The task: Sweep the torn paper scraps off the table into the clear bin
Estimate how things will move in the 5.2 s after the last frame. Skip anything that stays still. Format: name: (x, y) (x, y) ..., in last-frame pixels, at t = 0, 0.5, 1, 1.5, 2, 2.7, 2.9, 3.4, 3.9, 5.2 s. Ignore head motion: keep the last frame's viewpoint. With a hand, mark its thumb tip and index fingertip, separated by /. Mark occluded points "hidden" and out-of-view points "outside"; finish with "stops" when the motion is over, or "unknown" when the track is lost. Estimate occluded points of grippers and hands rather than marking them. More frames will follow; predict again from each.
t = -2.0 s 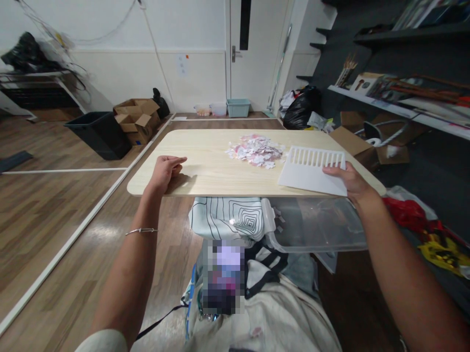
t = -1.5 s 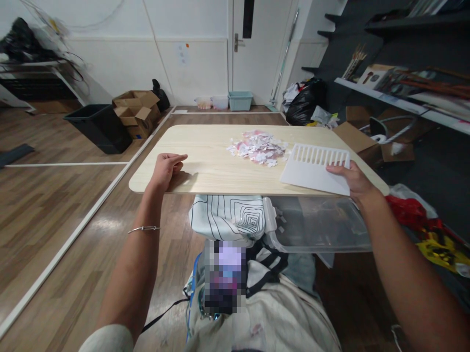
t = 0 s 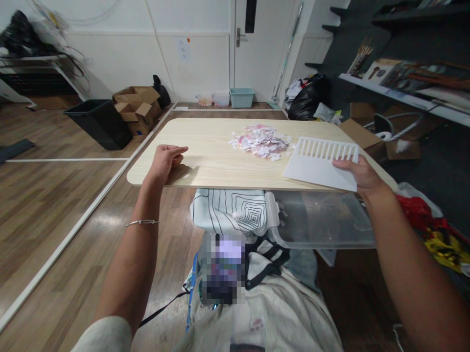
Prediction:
white slotted plastic scraper: (323, 163) (323, 163) (328, 148) (319, 160) stops
right hand: (326, 165)/(331, 155) (326, 165)/(331, 155) (331, 152)/(339, 146) (323, 156)/(331, 154) (327, 160)/(331, 155) stops

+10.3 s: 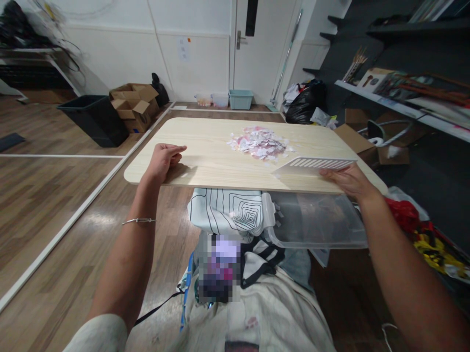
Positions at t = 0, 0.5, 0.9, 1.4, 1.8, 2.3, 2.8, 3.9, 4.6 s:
white slotted plastic scraper: (313, 166) (316, 173) (313, 171) (319, 156) stops
right hand: (314, 172)/(317, 166) (320, 177)/(318, 170) (319, 175)/(320, 170) (320, 161)/(327, 155) (323, 161)/(327, 155) stops

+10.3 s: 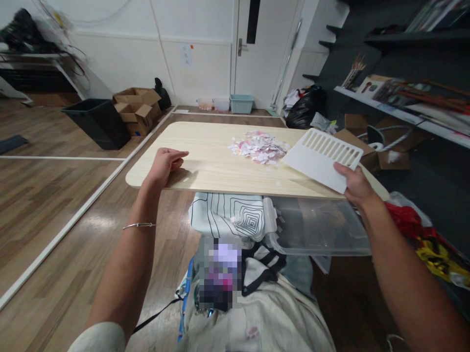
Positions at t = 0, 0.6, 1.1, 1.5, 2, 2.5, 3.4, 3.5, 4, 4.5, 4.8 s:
white slotted plastic scraper: (323, 159) (315, 173) (318, 175) (315, 174) (322, 171) (325, 164) (335, 148) (341, 143) (343, 147) (321, 159) (308, 166)
right hand: (327, 164)/(333, 157) (323, 175)/(324, 166) (323, 179)/(325, 169) (322, 178)/(322, 167) (327, 176)/(328, 164) (330, 169)/(335, 159) (333, 155)/(324, 155) (336, 153)/(325, 153) (327, 167)/(338, 146) unknown

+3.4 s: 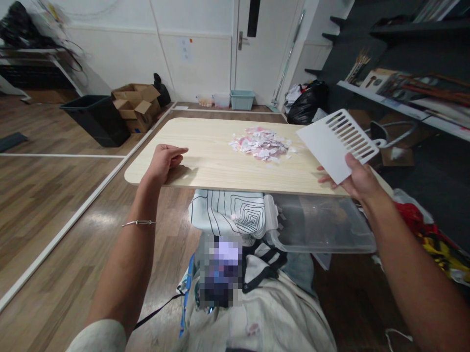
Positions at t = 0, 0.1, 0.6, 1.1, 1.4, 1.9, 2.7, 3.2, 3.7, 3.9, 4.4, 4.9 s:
white slotted plastic scraper: (338, 145) (344, 139) (346, 144) (323, 157) (310, 164) (325, 174) (299, 180) (316, 185) (316, 181) (315, 180) (317, 169) (316, 167)
right hand: (336, 152)/(326, 152) (339, 150)/(327, 150) (330, 164)/(341, 143) unknown

